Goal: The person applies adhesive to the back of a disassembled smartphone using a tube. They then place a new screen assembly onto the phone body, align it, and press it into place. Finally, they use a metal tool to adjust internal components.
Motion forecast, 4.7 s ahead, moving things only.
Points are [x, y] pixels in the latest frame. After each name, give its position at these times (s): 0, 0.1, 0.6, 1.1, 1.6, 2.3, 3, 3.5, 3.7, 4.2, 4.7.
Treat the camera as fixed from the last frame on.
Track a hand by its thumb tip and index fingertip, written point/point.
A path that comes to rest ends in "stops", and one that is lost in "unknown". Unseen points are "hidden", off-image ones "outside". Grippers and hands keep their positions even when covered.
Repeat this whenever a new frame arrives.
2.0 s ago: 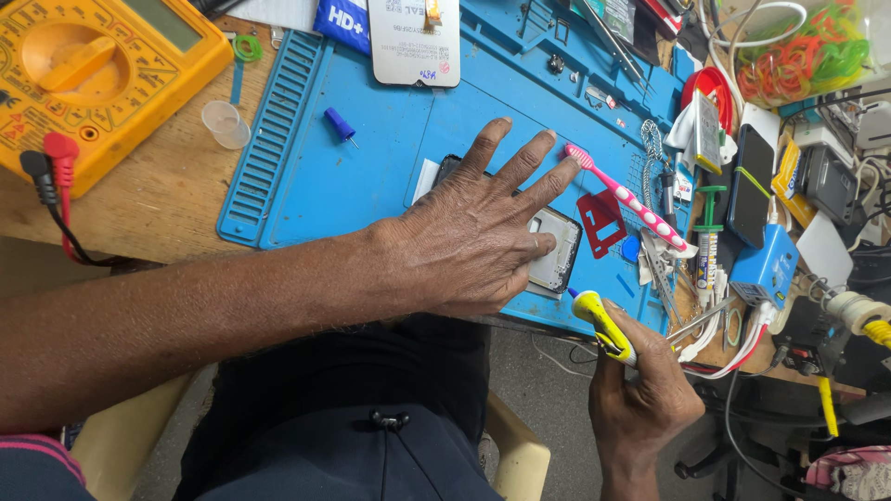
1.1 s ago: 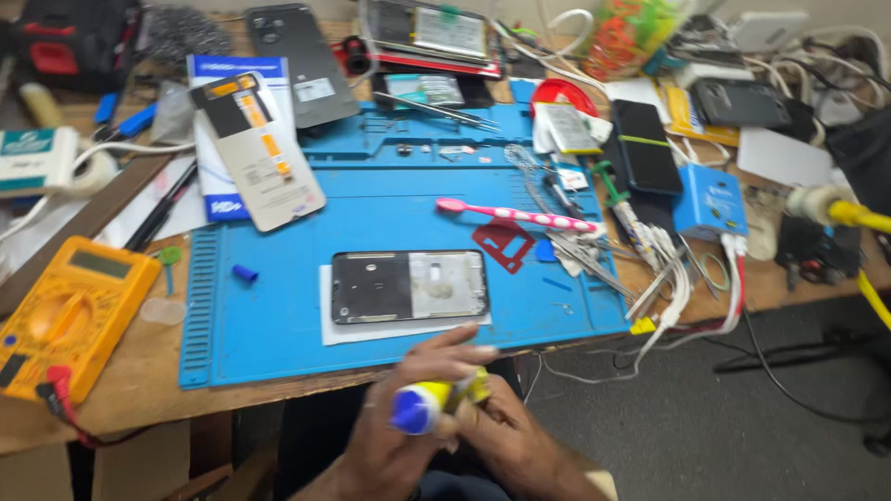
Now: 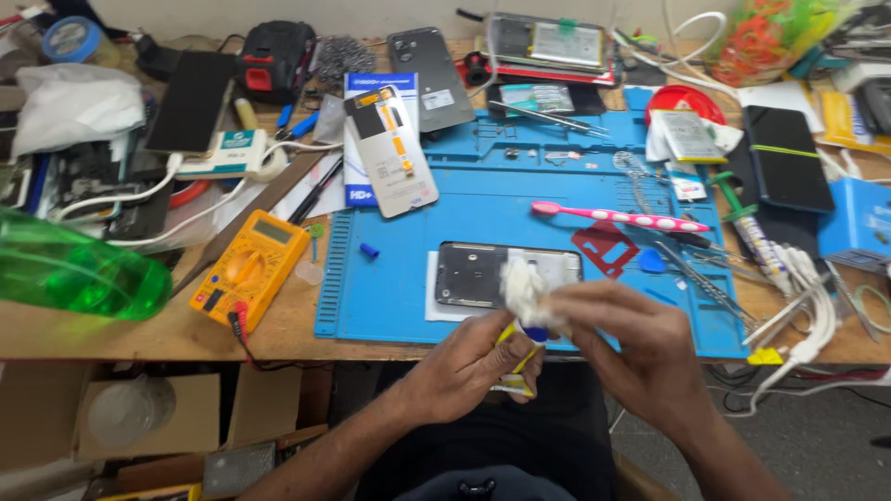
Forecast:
yellow adhesive tube: [521, 356] [514, 393] [457, 381] [338, 323] [395, 301] [401, 300] [397, 292] [415, 321] [425, 342] [353, 199] [336, 205]
blue tube cap: [369, 252] [369, 252] [369, 252] [401, 247] [435, 241] [436, 243] [439, 257] [440, 313] [446, 340] hidden hidden
crumpled stained tissue: [525, 292] [531, 332] [514, 302] [323, 260] stops
replacement screen assembly: [391, 150] [391, 150] [391, 150] [391, 150] [391, 150] [391, 150] [391, 150] [391, 150] [391, 150] [389, 145] [417, 185]
left hand: [522, 338]/[540, 353] [522, 358]/[536, 389] [453, 386]/[472, 369] [304, 308]/[361, 290] [379, 285]/[421, 274] [390, 290]/[429, 277] [403, 297]/[421, 281] [435, 335]/[434, 320] [441, 358]/[435, 331] [371, 220]/[348, 185] [340, 168]/[349, 140]
right hand: [580, 328]/[567, 302] [578, 362]/[559, 339] [534, 285]/[525, 282] [394, 241]/[370, 217] [447, 240]/[440, 228] [446, 244]/[443, 232] [450, 259]/[441, 243] [462, 328]/[456, 300] [462, 345]/[473, 329] [412, 186]/[432, 123] [493, 188]/[484, 134]

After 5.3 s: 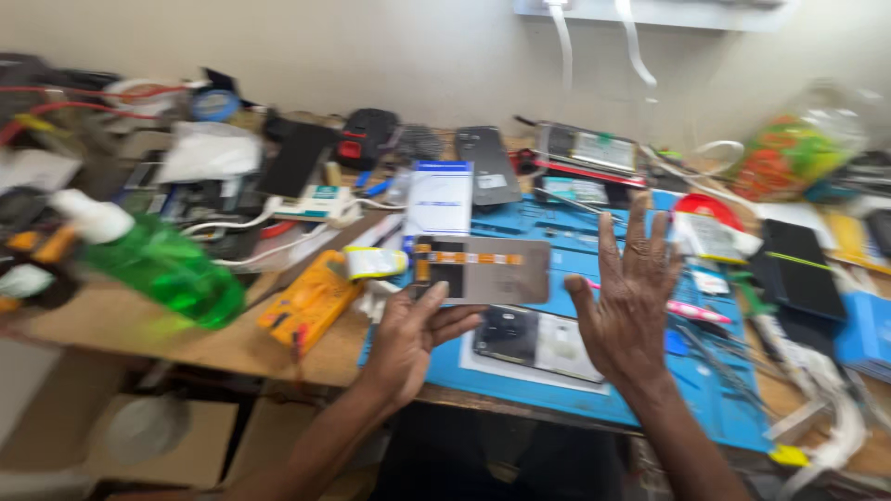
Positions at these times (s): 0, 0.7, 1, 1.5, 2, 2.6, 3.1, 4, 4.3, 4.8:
replacement screen assembly: [480, 270] [528, 198] [552, 205] [547, 209] [561, 206] [548, 217] [561, 215] [721, 350] [706, 355] [693, 357]
white wiping cloth: [684, 234] [694, 235] [704, 228] [693, 195] [511, 234] [597, 183] [754, 141] [753, 244] stops
left hand: [440, 290]/[456, 282] [464, 185]/[495, 167] [491, 187]/[528, 174] [478, 192]/[534, 181] [488, 202]/[544, 190] [482, 199]/[539, 189] [486, 202]/[542, 192] [457, 296]/[469, 297] [446, 309]/[464, 313] [441, 277]/[467, 311]
right hand: [554, 280]/[590, 215] [702, 244]/[696, 229] [695, 229]/[699, 223] [695, 220]/[697, 195] [505, 329]/[519, 243] [619, 236]/[625, 188] [691, 180]/[726, 148] [801, 395]/[738, 323] [756, 376]/[703, 323] [738, 375]/[692, 325]

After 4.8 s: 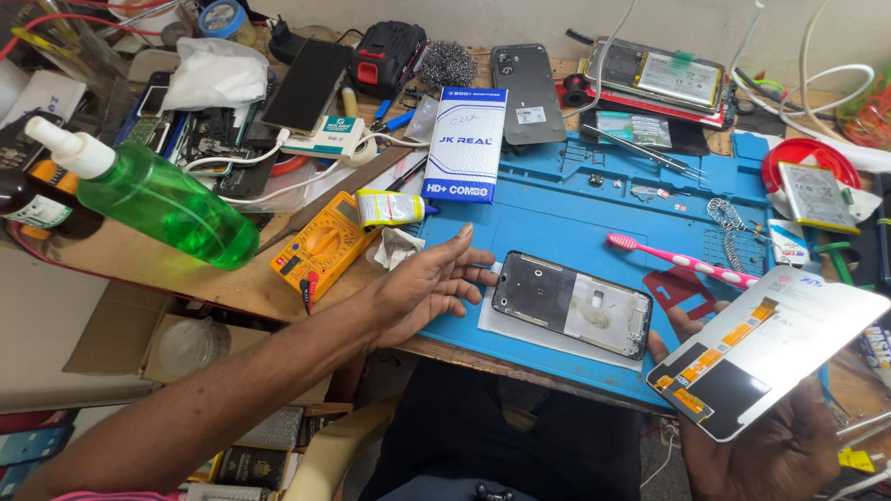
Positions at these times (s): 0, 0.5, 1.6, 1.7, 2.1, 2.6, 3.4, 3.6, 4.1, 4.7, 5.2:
replacement screen assembly: [766, 351] [768, 352] [753, 359] [754, 359] [795, 372] [831, 391] [796, 379] [775, 369] [766, 320] [785, 277] [678, 251]
disassembled smartphone body: [572, 305] [575, 303] [583, 291] [582, 290] [593, 290] [610, 284] [596, 289] [604, 285] [628, 270] [606, 229] [596, 215]
left hand: [464, 227]/[493, 263] [472, 228]/[510, 265] [474, 275]/[515, 256] [476, 272]/[514, 253] [485, 253]/[524, 234] [505, 255]/[564, 236] [502, 240]/[543, 220] unknown
right hand: [815, 370]/[760, 300] [813, 376]/[765, 303] [805, 382]/[754, 314] [805, 385]/[755, 318] [841, 403]/[775, 336] outside/[824, 358] [847, 440]/[776, 353] [822, 406]/[756, 330] [730, 361]/[757, 320] [788, 332]/[788, 248] [667, 321]/[726, 233]

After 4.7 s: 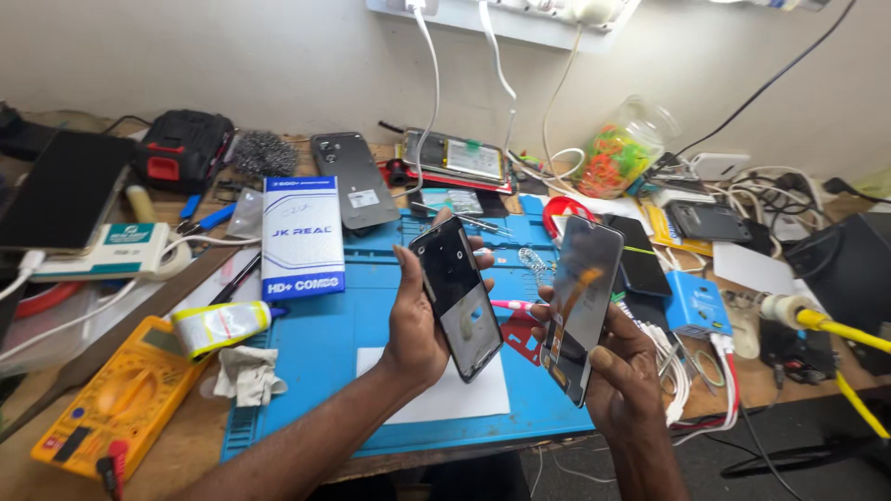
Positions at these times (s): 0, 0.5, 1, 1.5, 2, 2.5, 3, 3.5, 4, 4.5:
replacement screen assembly: [582, 309] [511, 302] [619, 309] [578, 328] [571, 343] [494, 318] [478, 310] [469, 299] stops
left hand: [388, 257]/[443, 223] [378, 250]/[425, 209] [356, 234]/[448, 193] [370, 251]/[441, 238] [374, 252]/[435, 208] [383, 247]/[438, 235] [386, 255]/[424, 226] [409, 255]/[431, 226] stops
right hand: [597, 351]/[577, 286] [519, 363]/[537, 281] [627, 349]/[608, 279] [588, 369]/[582, 306] [578, 397]/[588, 318] [511, 376]/[519, 294] [492, 365]/[506, 284] [480, 344]/[491, 268] [475, 339]/[490, 264] [470, 341]/[486, 266]

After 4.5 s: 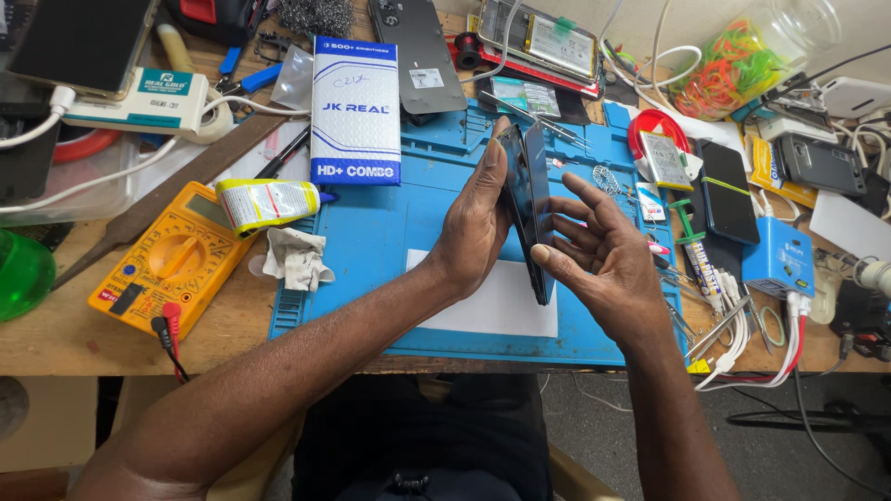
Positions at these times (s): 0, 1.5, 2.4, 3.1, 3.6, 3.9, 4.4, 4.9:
replacement screen assembly: [535, 209] [533, 212] [554, 228] [599, 225] hidden hidden hidden hidden
disassembled smartphone body: [522, 214] [531, 212] [554, 228] [599, 225] [609, 213] [561, 298] [531, 298] [534, 302]
left hand: [485, 154]/[505, 125] [534, 167]/[551, 127] [551, 186]/[555, 170] [573, 221]/[587, 195] [541, 206]/[542, 195] [532, 239]/[540, 230] [510, 239]/[514, 238] [515, 243]/[517, 242]
right hand: [536, 257]/[566, 176] [503, 265]/[545, 203] [589, 206]/[602, 170] [598, 242]/[627, 213] [550, 269]/[548, 238] [570, 240]/[567, 212] [578, 242]/[564, 225] [574, 250]/[574, 220]

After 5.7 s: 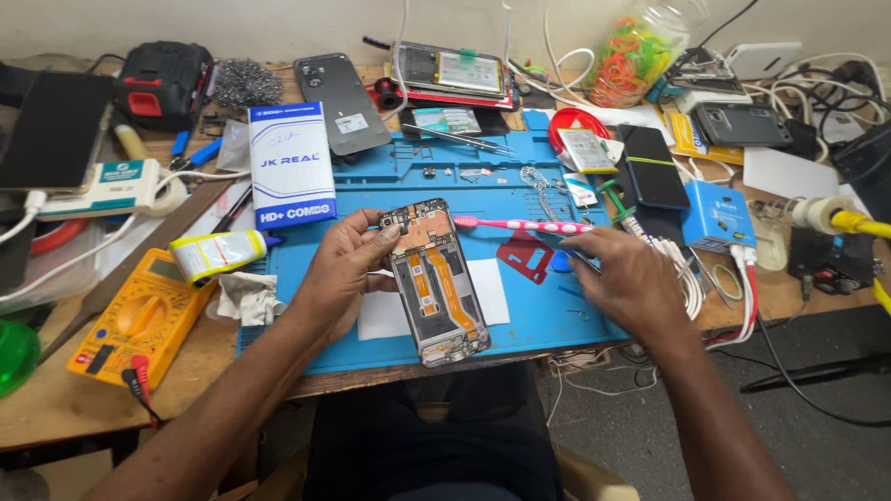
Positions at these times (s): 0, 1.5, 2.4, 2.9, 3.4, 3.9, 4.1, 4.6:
disassembled smartphone body: [434, 283] [454, 296] [455, 297] [456, 295] [454, 298] [453, 300] [455, 293] [457, 269]
metal tweezers: [579, 259] [528, 191] [506, 220] [513, 215] [498, 210] [504, 216] [469, 273] [590, 252]
left hand: [398, 230]/[404, 225] [428, 242]/[436, 237] [429, 242]/[436, 234] [428, 242]/[436, 234] [429, 245]/[437, 237] [430, 244]/[434, 238] [428, 239]/[431, 234] [419, 228]/[421, 220]
right hand: [573, 265]/[568, 247] [502, 204]/[548, 157] [471, 245]/[476, 236] [479, 240]/[484, 224] [472, 236]/[474, 236] [472, 236]/[481, 215] [450, 279]/[449, 261] [508, 242]/[503, 220]

